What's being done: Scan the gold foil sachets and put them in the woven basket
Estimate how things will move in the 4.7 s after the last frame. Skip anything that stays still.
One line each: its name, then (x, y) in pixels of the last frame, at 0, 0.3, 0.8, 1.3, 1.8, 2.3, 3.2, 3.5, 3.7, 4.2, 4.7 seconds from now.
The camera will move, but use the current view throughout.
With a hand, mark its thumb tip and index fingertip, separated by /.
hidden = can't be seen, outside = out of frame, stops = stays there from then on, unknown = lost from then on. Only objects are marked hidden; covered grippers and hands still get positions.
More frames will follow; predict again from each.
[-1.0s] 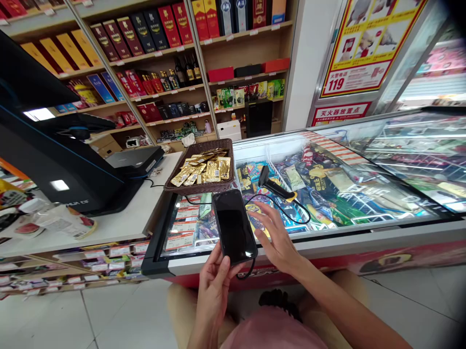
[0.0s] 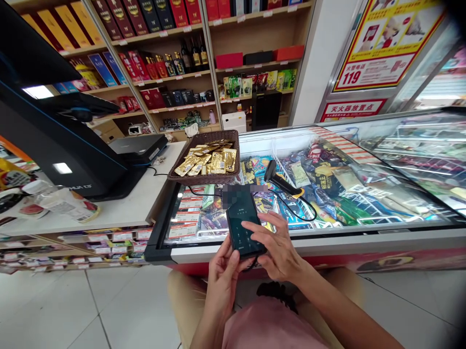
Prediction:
black smartphone: (242, 222) (242, 222) (243, 222) (246, 224) (246, 226) (249, 227) (249, 230) (249, 228) (248, 228) (229, 227) (189, 230)
left hand: (238, 251)/(233, 231) (237, 251)/(233, 231) (237, 251)/(232, 230) (239, 251)/(234, 230) (239, 253)/(233, 232) (241, 259)/(235, 236) (241, 262)/(236, 238) (240, 259)/(235, 236) (240, 260)/(234, 236) (222, 255)/(216, 234) (185, 261)/(181, 244)
right hand: (255, 259)/(247, 241) (254, 264)/(247, 249) (262, 260)/(254, 244) (273, 249)/(261, 228) (272, 258)/(258, 239) (265, 246)/(257, 232) (263, 246)/(257, 236) (273, 243)/(260, 228) (269, 242)/(257, 226) (280, 218)/(270, 208) (273, 183)/(281, 172)

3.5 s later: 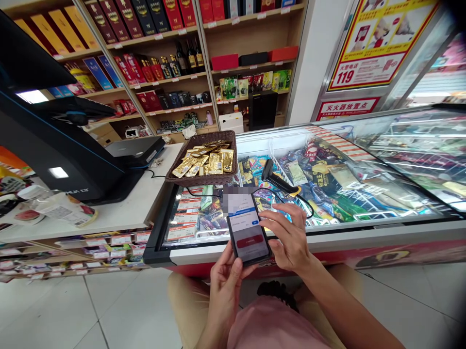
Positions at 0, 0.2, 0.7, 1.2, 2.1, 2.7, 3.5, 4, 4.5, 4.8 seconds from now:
black smartphone: (247, 227) (246, 227) (227, 227) (187, 231) (116, 267) (132, 251) hidden hidden hidden hidden
black and yellow corded barcode scanner: (276, 178) (276, 178) (276, 178) (271, 176) (272, 180) (271, 179) (271, 169) (203, 137) (173, 134) (186, 134)
left hand: (239, 258)/(234, 236) (238, 259)/(233, 236) (220, 255)/(214, 234) (184, 262)/(179, 245) (123, 295)/(118, 281) (137, 264)/(131, 265) unknown
right hand: (269, 241)/(257, 227) (267, 240)/(255, 225) (277, 216)/(267, 206) (270, 182)/(277, 171) (270, 186)/(278, 173) (270, 186)/(278, 174) (266, 176)/(271, 170) (202, 156)/(203, 137) (208, 168)/(210, 156) (210, 166)/(212, 153)

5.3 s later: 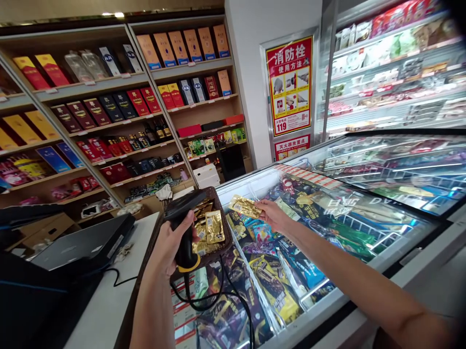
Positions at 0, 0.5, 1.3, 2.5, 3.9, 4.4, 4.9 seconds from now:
black and yellow corded barcode scanner: (184, 222) (211, 220) (216, 221) (175, 221) (231, 220) (212, 220) (164, 229)
gold foil sachet: (245, 207) (258, 198) (260, 199) hidden hidden hidden hidden
gold foil sachet: hidden hidden hidden hidden (264, 207) (276, 196) hidden
left hand: (198, 213)/(195, 220) (228, 218)/(219, 225) (232, 221)/(222, 229) (186, 211)/(184, 219) (242, 224)/(232, 235) (225, 222)/(215, 230) (176, 220)/(173, 225)
right hand: (251, 204)/(259, 206) (268, 194)/(271, 200) (270, 195)/(272, 200) (215, 238)/(214, 218) (263, 201)/(270, 207) (284, 200)/(283, 196) (236, 216)/(233, 212)

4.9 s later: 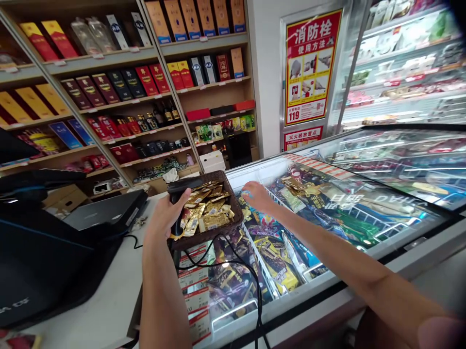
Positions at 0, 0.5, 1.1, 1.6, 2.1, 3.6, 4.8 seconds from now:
black and yellow corded barcode scanner: (181, 199) (200, 189) (233, 190) (236, 192) (229, 191) (241, 195) (233, 193)
gold foil sachet: hidden (233, 186) (268, 184) (269, 184) (287, 177) hidden hidden
gold foil sachet: hidden hidden hidden hidden hidden (271, 187) (283, 187)
left hand: (192, 191)/(187, 197) (214, 188)/(207, 197) (244, 191)/(236, 199) (246, 194)/(238, 202) (241, 192)/(232, 200) (251, 190)/(244, 200) (245, 190)/(237, 198)
right hand: (244, 195)/(242, 192) (231, 195)/(232, 191) (271, 183)/(271, 180) (273, 183)/(273, 180) (287, 187)/(288, 178) (271, 185)/(276, 186) (278, 191)/(282, 186)

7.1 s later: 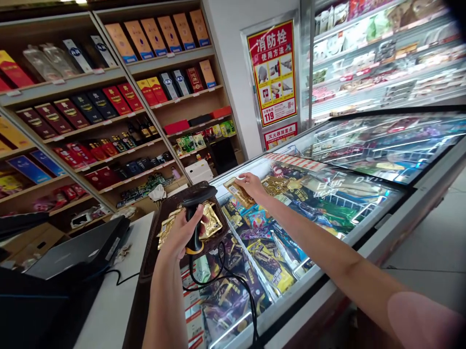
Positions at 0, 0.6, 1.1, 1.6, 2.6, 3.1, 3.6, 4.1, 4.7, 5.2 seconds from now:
black and yellow corded barcode scanner: (195, 207) (217, 205) (220, 204) (216, 204) (158, 217) (193, 211) (205, 206) (206, 205) (194, 211) (155, 242)
gold foil sachet: (240, 192) (247, 188) (247, 187) (251, 187) hidden hidden hidden hidden hidden hidden
gold foil sachet: hidden hidden hidden hidden (204, 218) (224, 191) (230, 185) (233, 186) (254, 192) hidden
left hand: (206, 206)/(202, 214) (226, 208)/(222, 216) (232, 207)/(225, 218) (226, 208)/(221, 217) (169, 212)/(170, 220) (204, 209)/(199, 219) (216, 206)/(210, 217) (217, 206)/(211, 218) (205, 207)/(200, 219) (171, 234)/(169, 242)
right hand: (235, 180)/(237, 181) (242, 177)/(241, 178) (242, 176)/(241, 177) (246, 176)/(246, 177) (204, 229)/(212, 218) (225, 187)/(225, 185) (231, 182)/(230, 180) (233, 181)/(234, 180) (259, 188)/(259, 187) (201, 201)/(211, 200)

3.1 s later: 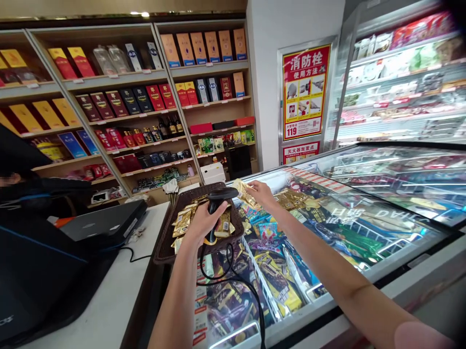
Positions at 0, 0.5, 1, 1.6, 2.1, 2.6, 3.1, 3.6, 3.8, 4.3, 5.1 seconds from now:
black and yellow corded barcode scanner: (218, 203) (229, 200) (230, 200) (218, 204) (182, 223) (201, 218) (220, 216) (244, 214) (251, 211) (256, 198) (199, 220)
gold foil sachet: (244, 192) (250, 188) (252, 189) (271, 200) hidden hidden hidden hidden hidden hidden hidden
gold foil sachet: hidden hidden hidden hidden hidden (223, 197) (232, 199) (259, 191) (265, 191) (289, 194) hidden
left hand: (230, 203)/(221, 212) (241, 203)/(232, 213) (241, 203)/(232, 213) (229, 202)/(221, 213) (197, 219)/(191, 227) (214, 216)/(207, 224) (234, 216)/(225, 226) (257, 213)/(248, 226) (265, 211)/(255, 224) (268, 197)/(258, 207) (213, 214)/(206, 224)
right hand: (245, 189)/(245, 187) (252, 185)/(251, 183) (254, 185)/(254, 184) (277, 197)/(276, 196) (219, 198)/(227, 200) (228, 197)/(229, 193) (240, 196)/(240, 195) (268, 189)/(267, 189) (275, 189)/(273, 189) (293, 196)/(294, 192) (237, 198)/(238, 195)

